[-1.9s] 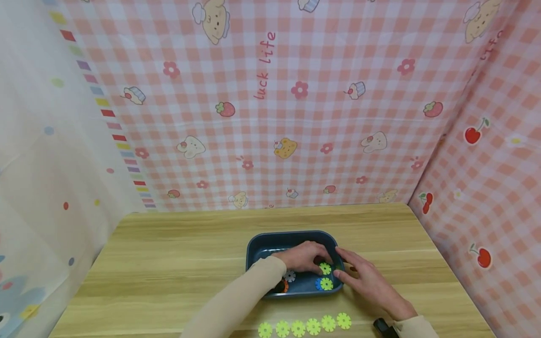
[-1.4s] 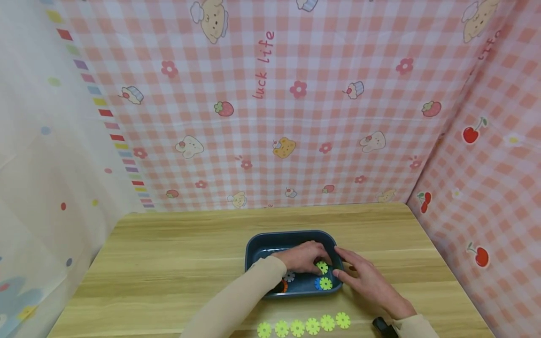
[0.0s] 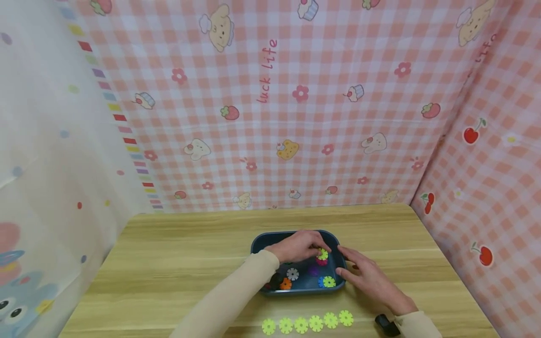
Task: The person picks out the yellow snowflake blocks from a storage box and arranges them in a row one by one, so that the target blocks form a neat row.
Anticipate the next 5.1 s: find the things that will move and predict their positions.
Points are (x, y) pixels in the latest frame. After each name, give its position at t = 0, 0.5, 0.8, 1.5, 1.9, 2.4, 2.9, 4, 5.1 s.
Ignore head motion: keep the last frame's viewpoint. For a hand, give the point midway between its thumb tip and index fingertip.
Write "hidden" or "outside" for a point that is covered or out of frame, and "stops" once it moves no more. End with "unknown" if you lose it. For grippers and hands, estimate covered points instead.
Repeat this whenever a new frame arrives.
yellow snowflake block: (323, 254) (319, 253) (313, 253) (297, 256) (286, 259) (273, 266) (261, 269) (244, 299) (251, 323)
left hand: (323, 249) (320, 248) (315, 246) (297, 248) (285, 252) (273, 258) (262, 261) (244, 288) (251, 313)

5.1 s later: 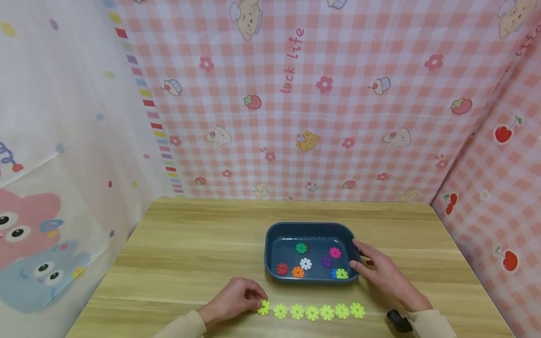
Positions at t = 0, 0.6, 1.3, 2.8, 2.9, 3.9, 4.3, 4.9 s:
yellow snowflake block: (342, 274) (342, 274) (342, 274) (342, 274) (342, 274) (342, 275) (342, 272) (336, 257)
left hand: (264, 298) (263, 296) (313, 271) (337, 264) (338, 267) (340, 272) (340, 270) (336, 256)

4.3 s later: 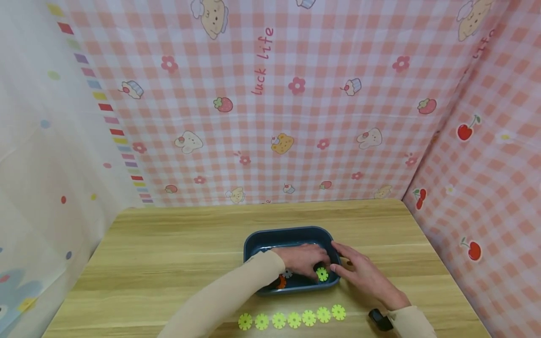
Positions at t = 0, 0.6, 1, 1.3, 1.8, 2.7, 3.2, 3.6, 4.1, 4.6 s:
yellow snowflake block: (322, 274) (316, 261) (307, 256) (302, 255) (291, 256) (259, 260) (246, 266) (238, 274) (230, 293) (232, 307)
left hand: (320, 272) (316, 258) (307, 254) (302, 253) (291, 255) (261, 257) (248, 263) (242, 270) (234, 288) (235, 300)

